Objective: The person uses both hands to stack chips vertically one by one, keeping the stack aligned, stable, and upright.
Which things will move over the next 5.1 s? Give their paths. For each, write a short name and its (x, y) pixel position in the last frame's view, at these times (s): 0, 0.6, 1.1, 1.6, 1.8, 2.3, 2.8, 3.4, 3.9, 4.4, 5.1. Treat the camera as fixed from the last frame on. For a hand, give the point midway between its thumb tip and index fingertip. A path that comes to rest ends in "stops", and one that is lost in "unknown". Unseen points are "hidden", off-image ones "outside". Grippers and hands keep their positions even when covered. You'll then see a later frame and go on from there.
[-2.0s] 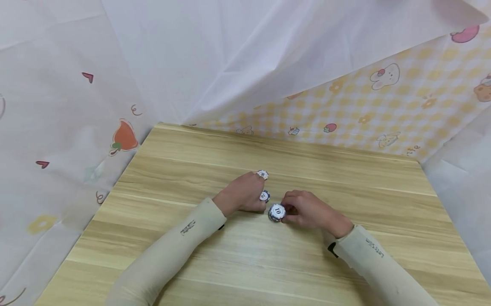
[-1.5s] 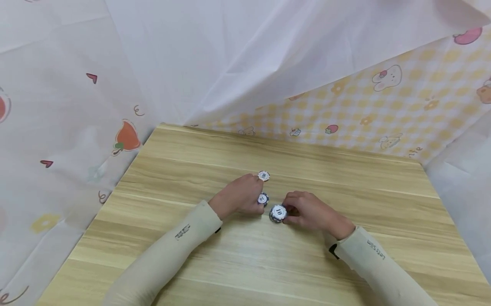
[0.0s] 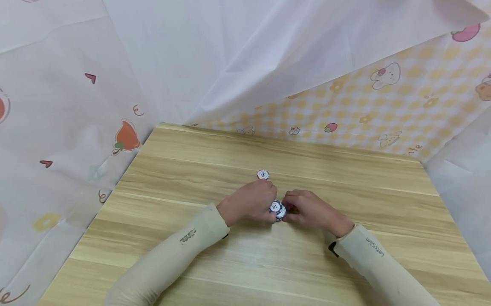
right hand: (279, 216) (279, 215) (280, 215) (280, 215) (280, 214) (280, 214) (281, 206) (276, 187) (270, 181) (263, 177) (260, 176)

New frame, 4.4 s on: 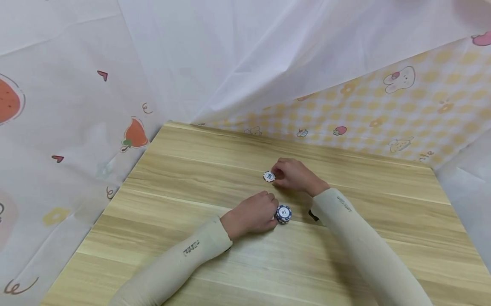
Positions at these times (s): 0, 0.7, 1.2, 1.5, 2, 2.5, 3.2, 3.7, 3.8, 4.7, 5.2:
white poker chip: (269, 177) (269, 176) (270, 177) (272, 178) (277, 183) (281, 186) (291, 195) (294, 202) (295, 204) (300, 208) (301, 207)
right hand: (270, 179) (266, 177) (267, 178) (269, 179) (274, 183) (279, 187) (288, 197) (291, 205) (292, 207) (297, 210) (299, 209)

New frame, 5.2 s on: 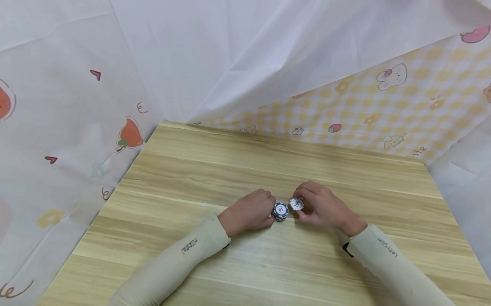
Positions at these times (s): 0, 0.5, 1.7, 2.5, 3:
white poker chip: (297, 204) (296, 203) (289, 205) (283, 207) (282, 208)
right hand: (295, 206) (294, 205) (288, 207) (280, 209) (280, 210)

